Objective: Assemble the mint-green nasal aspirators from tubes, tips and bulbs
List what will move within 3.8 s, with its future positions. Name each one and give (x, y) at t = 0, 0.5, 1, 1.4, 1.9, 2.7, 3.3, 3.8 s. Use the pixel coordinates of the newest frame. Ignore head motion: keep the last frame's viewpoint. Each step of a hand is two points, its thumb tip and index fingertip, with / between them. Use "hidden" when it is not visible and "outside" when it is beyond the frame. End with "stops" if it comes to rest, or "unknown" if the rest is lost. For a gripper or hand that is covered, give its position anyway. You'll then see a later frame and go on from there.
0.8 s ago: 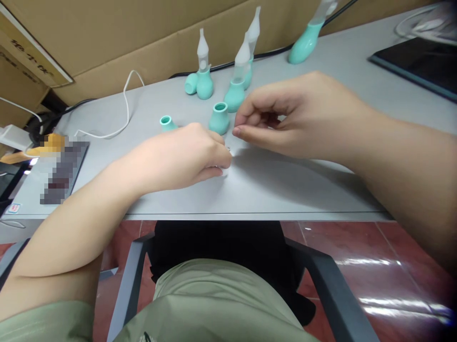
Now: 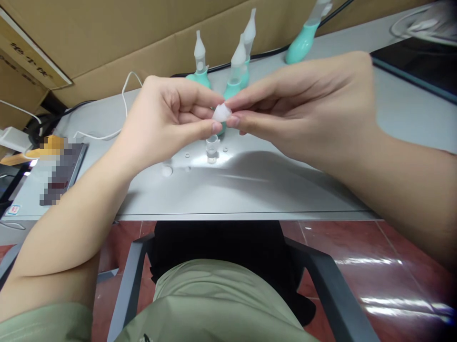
white silicone tip: (222, 113) (222, 120) (222, 111) (222, 111) (224, 118) (222, 123) stops
left hand: (236, 124)/(223, 107) (236, 135)/(228, 128) (226, 122)/(221, 121) (230, 124)/(224, 117) (226, 130)/(232, 129) (227, 134)/(228, 133) (223, 126)/(229, 128) (221, 131)/(231, 126)
right hand: (211, 130)/(229, 117) (207, 137)/(234, 125) (211, 124)/(225, 116) (211, 119)/(227, 117) (208, 136)/(235, 118) (207, 135)/(235, 122) (210, 133)/(236, 118) (211, 137)/(235, 118)

